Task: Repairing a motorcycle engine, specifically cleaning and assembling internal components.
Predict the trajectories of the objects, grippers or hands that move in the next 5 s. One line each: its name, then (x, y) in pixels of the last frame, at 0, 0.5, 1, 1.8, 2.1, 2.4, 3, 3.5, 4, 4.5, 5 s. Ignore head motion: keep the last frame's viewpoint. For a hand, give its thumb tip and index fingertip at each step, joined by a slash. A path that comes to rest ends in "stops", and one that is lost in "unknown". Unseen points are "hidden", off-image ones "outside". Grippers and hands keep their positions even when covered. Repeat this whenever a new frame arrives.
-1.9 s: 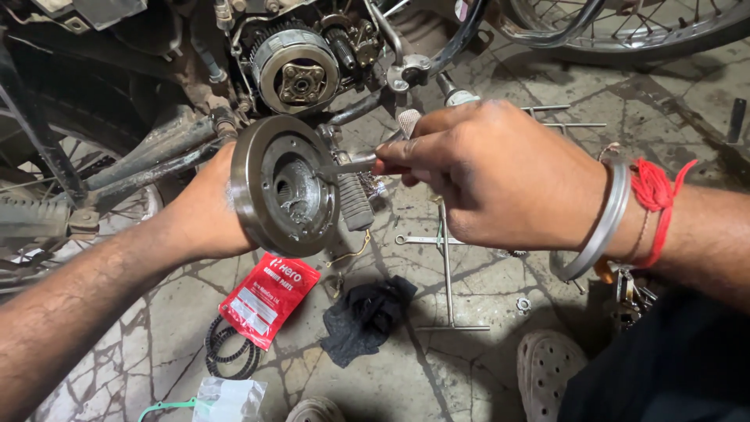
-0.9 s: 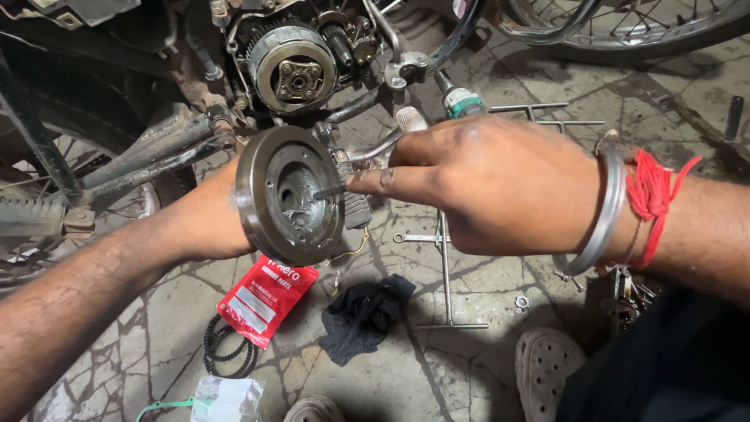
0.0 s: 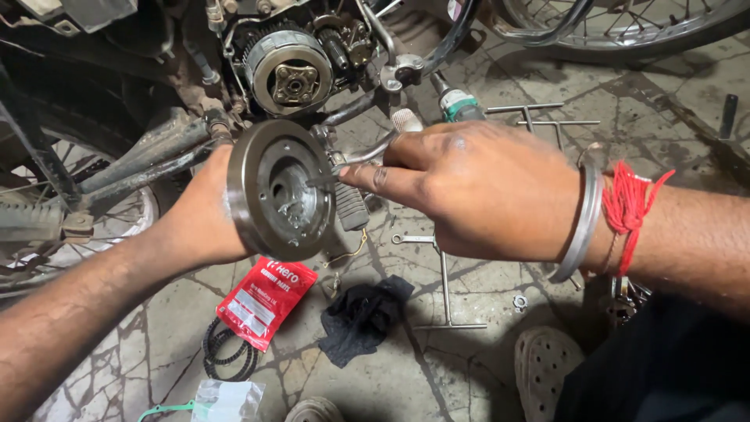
round metal oil filter rotor: (282, 191) (244, 165) (242, 162) (234, 159) (237, 153) (235, 156) (230, 156) (184, 133) (172, 138) (176, 164) (176, 158)
red-handled utility knife: (328, 178) (308, 179) (301, 137) (297, 138) (304, 153) (304, 183) (323, 202) (370, 150) (402, 219) (397, 229) (391, 242)
left hand: (311, 236)/(310, 162) (268, 190)/(258, 152) (231, 157)/(254, 153) (207, 150)/(251, 156) (265, 183)/(247, 148) (262, 190)/(241, 154) (259, 192)/(237, 149) (219, 156)/(203, 128) (206, 169)/(183, 147) (210, 192)/(191, 166) (215, 191)/(192, 168)
right hand: (438, 200)/(342, 171) (425, 214)/(322, 176) (427, 178)/(317, 131) (433, 178)/(317, 137) (427, 195)/(318, 144) (397, 206)/(312, 177) (364, 214)/(314, 188) (413, 168)/(369, 139) (407, 222)/(394, 212) (352, 221)/(348, 212) (369, 256)/(369, 251)

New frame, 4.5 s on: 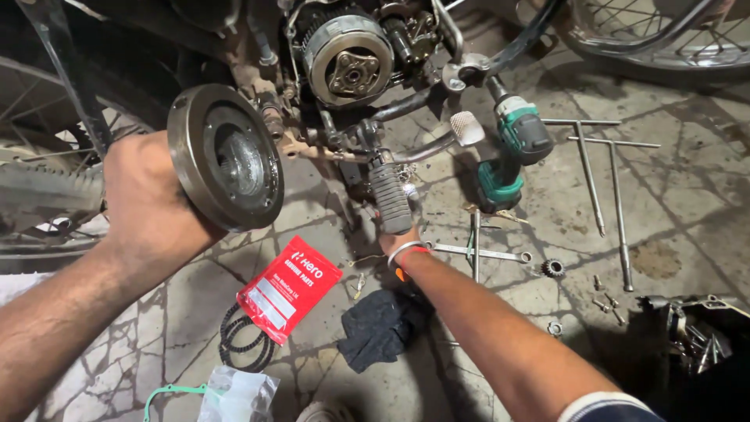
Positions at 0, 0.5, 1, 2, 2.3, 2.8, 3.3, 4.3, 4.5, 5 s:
round metal oil filter rotor: (226, 157) (227, 150) (221, 146) (281, 192) (284, 181) (291, 173) (296, 177) (292, 178) (290, 176) (263, 158)
red-handled utility knife: (436, 243) (434, 259) (430, 284) (375, 154) (366, 177) (362, 209) (375, 246) (374, 239) (381, 236) (445, 280)
left hand: (258, 190)/(241, 161) (262, 190)/(242, 162) (266, 196)/(245, 155) (305, 230)/(304, 187) (305, 219)/(288, 184) (299, 207)/(280, 170) (305, 193)/(275, 169) (299, 182)/(273, 169) (295, 181)/(270, 166) (269, 178)/(249, 157)
right hand: (379, 225)/(376, 215) (395, 264)/(394, 259) (461, 294)/(442, 289) (492, 191)/(398, 142) (485, 215)/(394, 165) (472, 254)/(378, 199) (434, 259)/(374, 231) (433, 248)/(375, 221) (428, 251)/(382, 221) (455, 279)/(445, 274)

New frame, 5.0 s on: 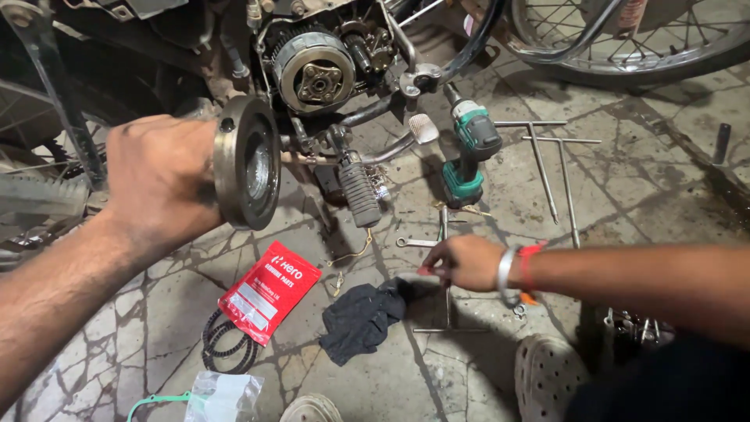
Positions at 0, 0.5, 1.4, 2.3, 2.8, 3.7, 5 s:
round metal oil filter rotor: (247, 163) (257, 175) (255, 163) (241, 162) (267, 165) (314, 171) (315, 172)
red-handled utility knife: (424, 272) hidden hidden (342, 284) (350, 261) (393, 127) (388, 122)
left hand: (254, 180)/(235, 162) (254, 190)/(244, 166) (268, 189)/(253, 165) (268, 196)/(258, 162) (291, 227)/(279, 114) (332, 205)/(347, 199) (331, 204)/(352, 198)
right hand: (433, 270)/(424, 266) (368, 228)/(363, 216) (359, 230)/(358, 226) (348, 279)/(348, 285) (517, 186)/(437, 189) (461, 151)/(429, 115) (455, 143)/(422, 113)

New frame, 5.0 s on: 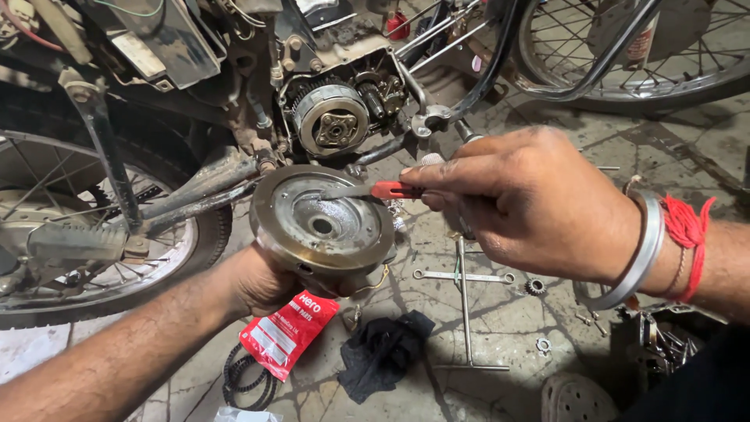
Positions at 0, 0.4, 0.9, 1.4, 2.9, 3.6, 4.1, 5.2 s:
round metal oil filter rotor: (322, 225) (322, 235) (315, 269) (322, 312) (318, 287) (299, 247) (286, 240) (280, 231)
red-handled utility knife: (381, 190) (376, 187) (365, 191) (364, 213) (404, 233) (381, 236) (368, 252) (363, 242)
left hand: (336, 254)/(357, 247) (334, 276)/(361, 251) (341, 318)/(377, 240) (345, 326)/(385, 267) (340, 343)/(357, 283) (321, 289)/(319, 240) (311, 279)/(303, 230) (304, 267)/(290, 228)
right hand: (442, 206)/(410, 182) (443, 193)/(401, 174) (460, 185)/(391, 171) (455, 169)/(388, 191) (509, 225)/(439, 210) (478, 259)/(405, 224) (466, 280)/(394, 253) (458, 270)/(396, 237)

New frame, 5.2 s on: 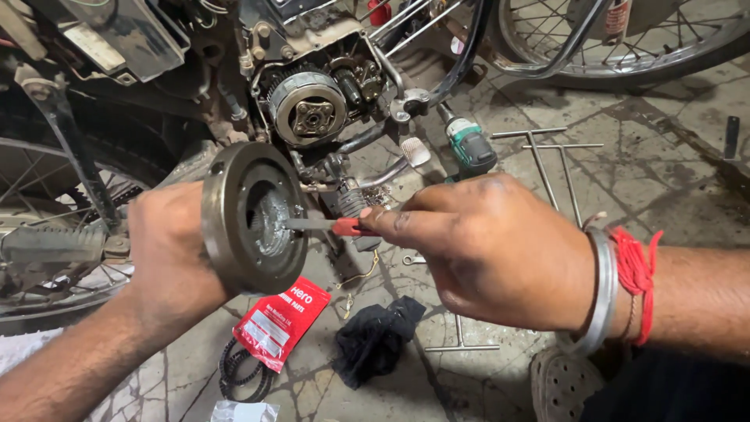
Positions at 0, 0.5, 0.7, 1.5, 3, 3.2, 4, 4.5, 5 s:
round metal oil filter rotor: (254, 219) (243, 237) (243, 239) (262, 225) (229, 219) (225, 216) (216, 219) stops
red-handled utility knife: (337, 226) (326, 275) (317, 288) (337, 214) (315, 194) (315, 227) (308, 246) (300, 265) (336, 217)
left hand: (282, 256)/(265, 216) (253, 247)/(228, 219) (248, 249)/(228, 214) (268, 262)/(263, 225) (245, 246)/(230, 207) (243, 245)/(227, 205) (235, 245)/(213, 206) (235, 236)/(209, 212) (232, 244)/(209, 206)
right hand: (437, 250)/(371, 219) (406, 288)/(347, 270) (370, 289)/(341, 293) (420, 239)/(367, 204) (401, 216)/(347, 189) (398, 243)/(340, 220) (368, 260)/(336, 235) (357, 278)/(323, 255) (382, 230)/(360, 213)

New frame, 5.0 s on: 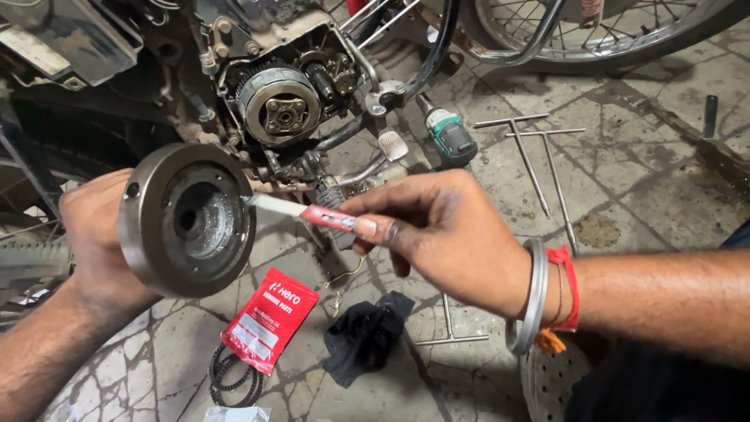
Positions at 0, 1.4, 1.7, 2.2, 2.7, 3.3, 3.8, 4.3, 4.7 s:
round metal oil filter rotor: (187, 220) (189, 197) (188, 201) (187, 220) (170, 230) (171, 235) (161, 228) (191, 235) (147, 233)
red-handled utility knife: (313, 215) hidden hidden (315, 293) (280, 236) (254, 264) (325, 283) (319, 273) (313, 263)
left hand: (211, 245)/(185, 208) (223, 234)/(209, 202) (219, 234)/(202, 204) (210, 250)/(192, 219) (185, 265)/(168, 231) (174, 267)/(162, 234) (175, 258)/(152, 231) (199, 265)/(176, 238) (169, 266)/(154, 241)
right hand: (361, 226)/(339, 210) (360, 261)/(342, 241) (365, 249)/(360, 242) (323, 287)/(312, 286) (314, 253)/(301, 228) (297, 276)/(275, 255) (336, 290)/(333, 282) (354, 282)/(345, 265) (328, 283)/(327, 267)

